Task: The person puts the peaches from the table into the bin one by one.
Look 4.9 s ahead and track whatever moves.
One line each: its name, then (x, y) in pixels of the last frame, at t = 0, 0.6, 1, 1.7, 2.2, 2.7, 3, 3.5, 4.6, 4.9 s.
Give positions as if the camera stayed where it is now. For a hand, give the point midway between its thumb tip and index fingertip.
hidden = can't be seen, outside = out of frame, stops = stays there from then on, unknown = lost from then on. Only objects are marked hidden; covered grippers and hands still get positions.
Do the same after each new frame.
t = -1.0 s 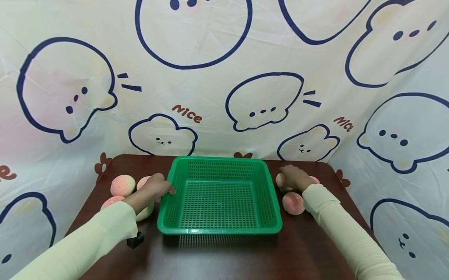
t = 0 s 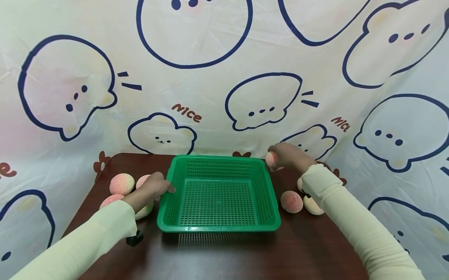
pink peach: (274, 160) (259, 159) (245, 158) (224, 161) (214, 165) (206, 167) (201, 167) (196, 173) (187, 181) (188, 181)
right hand: (267, 164) (251, 161) (236, 161) (215, 164) (206, 167) (199, 169) (194, 171) (188, 177) (180, 184) (181, 186)

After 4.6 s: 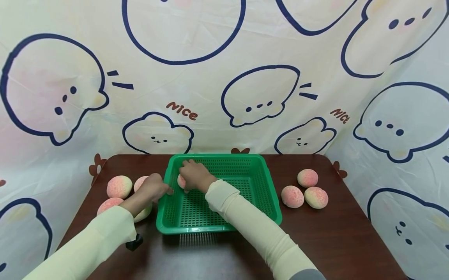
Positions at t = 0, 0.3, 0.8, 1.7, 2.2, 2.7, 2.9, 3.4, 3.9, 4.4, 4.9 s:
right hand: (179, 184) (180, 186) (180, 186) (179, 179) (196, 165) (232, 156) (244, 157) (269, 167) (277, 191) (280, 198) (280, 196)

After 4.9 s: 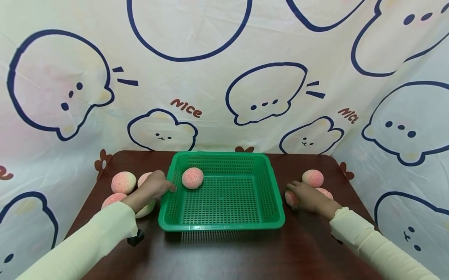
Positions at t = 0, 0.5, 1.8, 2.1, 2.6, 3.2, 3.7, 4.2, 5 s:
pink peach: (295, 198) (290, 192) (287, 167) (281, 160) (272, 157) (255, 153) (244, 156) (236, 157) (223, 165)
right hand: (283, 197) (280, 191) (277, 164) (272, 158) (262, 155) (245, 153) (234, 158) (226, 160) (214, 170)

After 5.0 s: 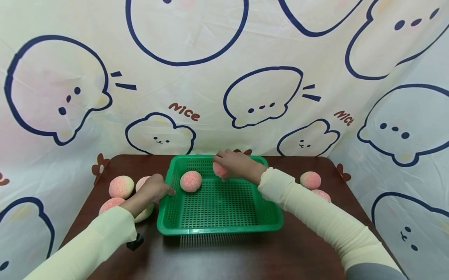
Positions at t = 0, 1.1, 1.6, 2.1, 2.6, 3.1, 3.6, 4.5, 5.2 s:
pink peach: (222, 168) (214, 176) (213, 177) stops
right hand: (213, 173) (206, 180) (205, 181) (205, 184) (205, 184) (205, 184) (205, 184) (267, 156) (302, 177)

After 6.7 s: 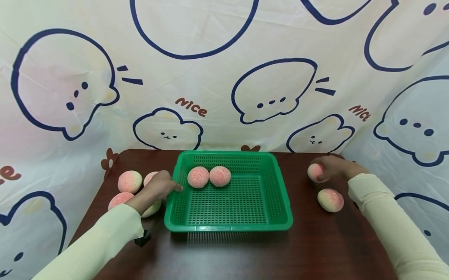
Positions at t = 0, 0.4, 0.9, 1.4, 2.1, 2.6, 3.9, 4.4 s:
pink peach: (318, 173) (310, 162) (302, 155) (293, 155) (278, 152) (265, 154) (243, 165) (240, 171)
right hand: (308, 174) (302, 161) (292, 155) (284, 157) (269, 156) (256, 158) (235, 166) (232, 172)

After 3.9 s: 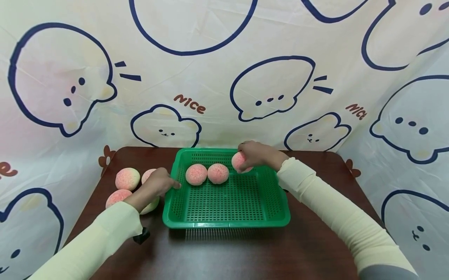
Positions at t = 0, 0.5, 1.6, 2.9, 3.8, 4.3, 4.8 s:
pink peach: (241, 162) (238, 168) (238, 173) stops
right hand: (233, 163) (230, 169) (230, 173) (236, 168) (304, 182) (319, 202) (317, 199)

